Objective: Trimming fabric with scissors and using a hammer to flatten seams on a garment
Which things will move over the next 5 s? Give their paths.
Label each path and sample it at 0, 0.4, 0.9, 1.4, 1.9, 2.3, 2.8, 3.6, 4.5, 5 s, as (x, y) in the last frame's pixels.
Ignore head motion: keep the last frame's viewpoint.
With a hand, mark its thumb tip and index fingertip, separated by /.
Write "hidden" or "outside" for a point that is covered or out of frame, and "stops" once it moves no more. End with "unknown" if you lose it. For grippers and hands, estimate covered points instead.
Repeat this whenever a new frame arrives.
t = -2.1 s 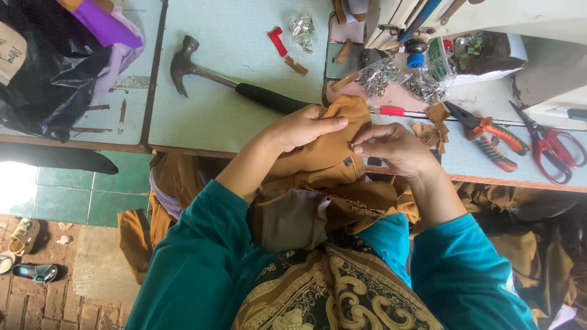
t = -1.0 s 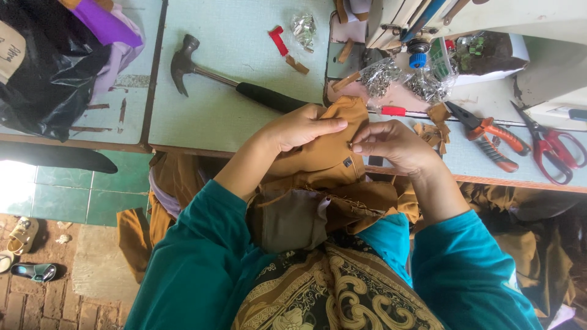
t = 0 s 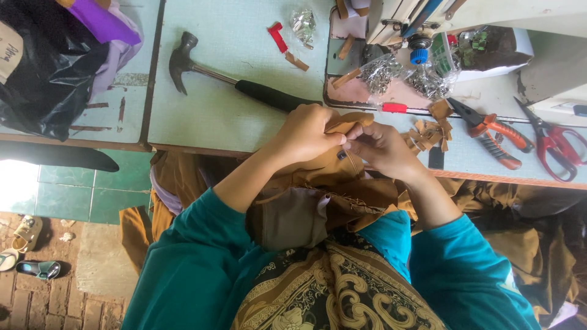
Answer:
left hand: (342, 139)/(335, 131) (339, 130)/(331, 130) (331, 132)/(332, 131) (338, 128)/(334, 125) (333, 135)/(338, 134) (334, 119)/(332, 122) (342, 137)/(326, 135) (347, 130)/(330, 135) stops
right hand: (344, 149)/(344, 146) (342, 142)/(353, 138) (338, 137)/(343, 130) (337, 141)/(343, 122) (351, 137)/(350, 131) (349, 136)/(343, 127) (355, 135)/(352, 121) (347, 138)/(353, 136) stops

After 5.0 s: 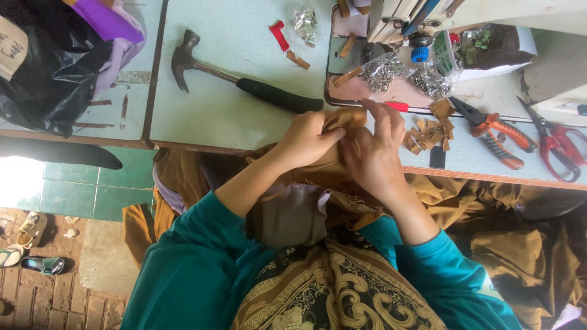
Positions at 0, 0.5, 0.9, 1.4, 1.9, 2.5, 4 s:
left hand: (348, 129)/(336, 132) (348, 132)/(337, 134) (353, 130)/(342, 134) (349, 134)/(339, 137) (352, 127)/(338, 136) (340, 138)/(338, 136) (341, 138)/(327, 140)
right hand: (348, 139)/(354, 138) (351, 141)/(357, 141) (352, 142)/(352, 141) (352, 146)/(352, 144) (350, 143)/(353, 142) (344, 143)/(348, 142) (358, 133)/(359, 123)

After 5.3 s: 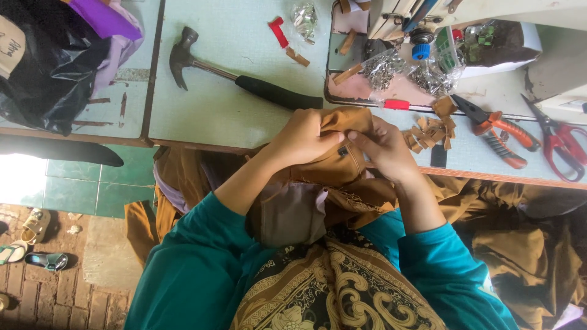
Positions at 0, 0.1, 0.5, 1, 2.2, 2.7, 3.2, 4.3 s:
brown garment: (323, 173) (323, 173) (325, 174) (321, 171) (314, 191) (320, 189) (323, 179) (303, 181)
left hand: (341, 136)/(319, 136) (341, 135)/(321, 138) (348, 134)/(333, 136) (343, 118)/(330, 130) (322, 161)/(304, 115) (333, 159)/(336, 150) (334, 145)/(333, 137) (335, 134)/(333, 125)
right hand: (342, 135)/(342, 134) (343, 135)/(343, 135) (352, 136)/(354, 138) (344, 132)/(346, 126) (340, 165)/(342, 160) (350, 155)/(348, 150) (346, 148)/(345, 142) (310, 41)/(311, 36)

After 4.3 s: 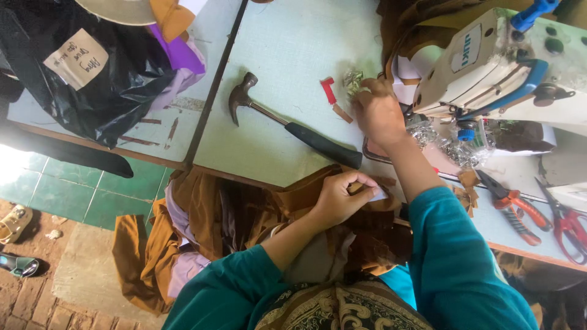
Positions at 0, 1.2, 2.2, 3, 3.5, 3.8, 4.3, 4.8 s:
brown garment: (341, 229) (350, 228) (358, 235) (356, 232) (349, 234) (349, 233) (350, 233) (353, 236)
right hand: (356, 102)/(358, 98) (388, 183)/(383, 182) (386, 188)/(381, 189) (372, 102)/(370, 107) (370, 101)/(368, 107) (368, 101)/(365, 113) (380, 129)/(380, 134) (386, 190)/(384, 185)

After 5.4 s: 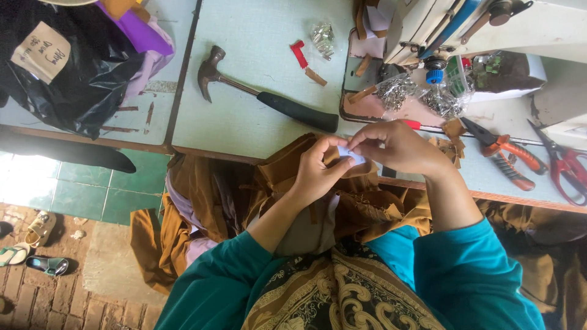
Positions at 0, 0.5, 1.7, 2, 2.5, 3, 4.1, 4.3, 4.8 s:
orange-handled pliers: (500, 146) (500, 146) (500, 146) (500, 147) (465, 195) (382, 198) (379, 196) stops
left hand: (356, 159)/(349, 139) (356, 156)/(351, 144) (355, 158)/(356, 156) (356, 160)/(359, 157) (354, 156)/(355, 153) (354, 154)/(357, 145) stops
right hand: (357, 148)/(348, 149) (356, 148)/(352, 147) (473, 151)/(494, 143) (491, 166)/(507, 157) (463, 216)/(450, 211) (396, 224)/(376, 217) (395, 223)/(374, 219) (396, 221)/(375, 219) (395, 219)/(379, 218)

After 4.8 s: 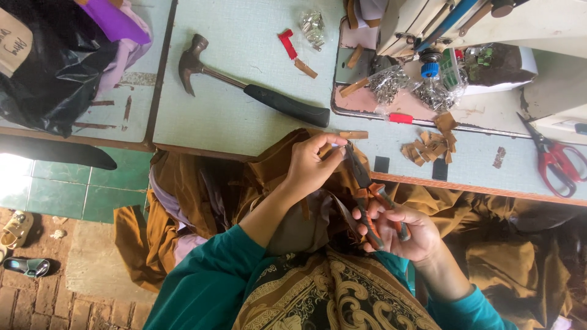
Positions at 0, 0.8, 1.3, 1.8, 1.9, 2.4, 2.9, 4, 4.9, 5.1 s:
orange-handled pliers: (370, 192) (372, 183) (373, 186) (378, 182) (376, 183) (374, 184) (369, 189) (484, 140) (481, 144) (481, 144)
left hand: (344, 150)/(349, 141) (340, 149)/(350, 137) (341, 152)/(349, 139) (340, 151)/(350, 136) (339, 151)/(348, 136) (338, 158)/(348, 140) (341, 159)/(353, 140) (323, 153)/(319, 133) (327, 131)/(327, 131) (335, 158)/(329, 134)
right hand: (387, 216)/(371, 216) (374, 212)/(369, 203) (383, 218)/(366, 202) (377, 212)/(385, 195) (376, 212)/(382, 195) (379, 209)/(381, 197) (378, 220)/(366, 211) (475, 157)/(494, 150) (342, 151)/(337, 136) (341, 148)/(335, 138)

